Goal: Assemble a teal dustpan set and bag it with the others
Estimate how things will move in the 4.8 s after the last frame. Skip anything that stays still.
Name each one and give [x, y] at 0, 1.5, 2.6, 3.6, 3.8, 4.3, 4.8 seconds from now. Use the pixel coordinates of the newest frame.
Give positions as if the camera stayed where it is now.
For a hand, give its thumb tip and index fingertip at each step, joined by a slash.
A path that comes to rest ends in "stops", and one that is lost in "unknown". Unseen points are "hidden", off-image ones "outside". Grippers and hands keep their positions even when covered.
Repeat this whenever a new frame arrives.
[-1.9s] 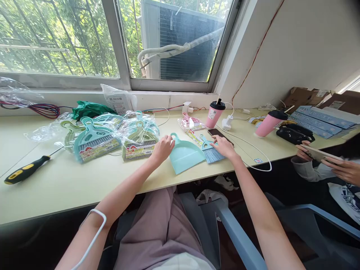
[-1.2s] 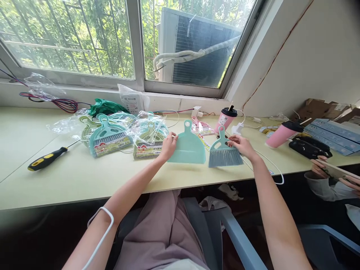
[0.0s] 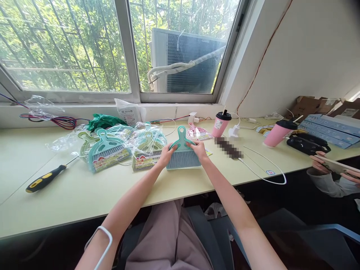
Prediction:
teal dustpan: [183, 152] [175, 141] [172, 140] [181, 143] [177, 140] [173, 137] [183, 135]
teal hand brush: [183, 151] [176, 142] [173, 141] [182, 143] [178, 140] [175, 137] [184, 135]
colorful printed label sleeve: [207, 152] [207, 148] [182, 150] [185, 152] [182, 147] [178, 142] [189, 138]
left hand: [178, 145]/[177, 149] [172, 144]/[167, 137] [171, 142]/[164, 138] [178, 150]/[172, 139] [175, 147]/[167, 136] [176, 146]/[166, 134] [156, 143]/[155, 137]
right hand: [185, 143]/[186, 143] [204, 153]/[205, 151] [185, 152]/[186, 154] [192, 138]/[193, 131] [196, 139]/[196, 137] [180, 139]/[181, 138] [187, 138]/[190, 136]

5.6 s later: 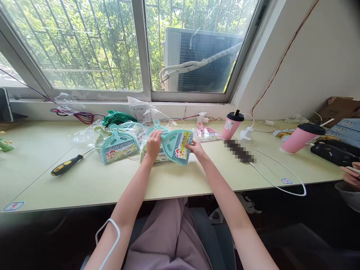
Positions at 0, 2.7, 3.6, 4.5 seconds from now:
teal dustpan: [175, 146] [184, 134] [189, 135] [202, 133]
teal hand brush: [176, 146] [185, 134] [190, 135] [202, 134]
colorful printed label sleeve: [185, 146] [190, 139] [194, 142] [207, 141]
clear plastic bag: [159, 133] [180, 129] [189, 131] [203, 131]
left hand: [159, 136]/[164, 132] [163, 130]/[177, 130] unknown
right hand: [183, 144]/[185, 142] [189, 139]/[191, 138] [199, 137]/[198, 136] [212, 138]/[210, 138]

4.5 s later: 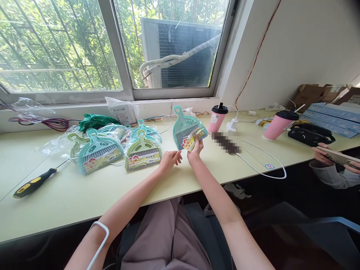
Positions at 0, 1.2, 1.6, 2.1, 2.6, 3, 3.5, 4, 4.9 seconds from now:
teal dustpan: [188, 130] [176, 130] [182, 128] [185, 128] [183, 131] [181, 131] [153, 153] [172, 136] [173, 132]
teal hand brush: [188, 130] [178, 130] [182, 129] [186, 128] [183, 131] [181, 131] [155, 153] [173, 136] [173, 132]
colorful printed label sleeve: [193, 138] [184, 136] [187, 136] [191, 136] [186, 139] [186, 138] [167, 153] [179, 142] [178, 139]
clear plastic bag: [188, 128] [176, 127] [182, 126] [185, 126] [183, 129] [181, 131] [151, 156] [172, 136] [173, 132]
left hand: [181, 151]/[181, 161] [177, 147]/[186, 140] [181, 150]/[188, 145] [178, 151]/[182, 138] [180, 147]/[178, 138] [175, 155]/[180, 144] unknown
right hand: [198, 134]/[196, 135] [186, 134]/[184, 135] [193, 133]/[191, 134] [196, 133]/[193, 133] [194, 134]/[192, 133] [192, 131]/[190, 131] [166, 142]/[164, 143] [182, 133]/[181, 134] [183, 136]/[183, 134]

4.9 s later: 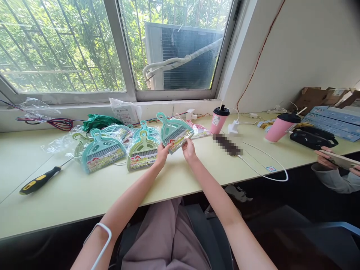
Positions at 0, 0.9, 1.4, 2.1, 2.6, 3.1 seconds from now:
teal dustpan: [175, 133] [174, 132] [166, 130] [163, 136] [168, 136] [176, 132]
teal hand brush: [175, 133] [174, 132] [166, 130] [163, 136] [168, 136] [176, 132]
colorful printed label sleeve: [180, 140] [178, 139] [171, 135] [165, 143] [171, 143] [176, 140]
clear plastic bag: [175, 133] [174, 132] [166, 130] [163, 136] [168, 136] [176, 132]
left hand: [173, 143]/[170, 141] [172, 144]/[168, 141] [161, 141]/[155, 140] [156, 146]/[149, 145] [162, 149]/[157, 146] [170, 151]/[164, 130]

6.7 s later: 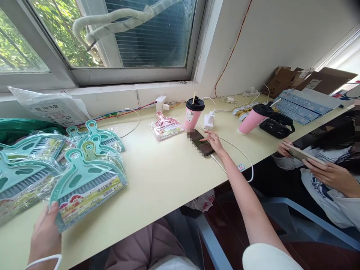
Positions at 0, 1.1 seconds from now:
teal dustpan: [85, 187] [94, 147]
teal hand brush: [86, 185] [95, 146]
colorful printed label sleeve: [91, 200] [102, 154]
clear plastic bag: [87, 189] [94, 147]
left hand: [63, 208]/[52, 197] [112, 146]/[105, 133]

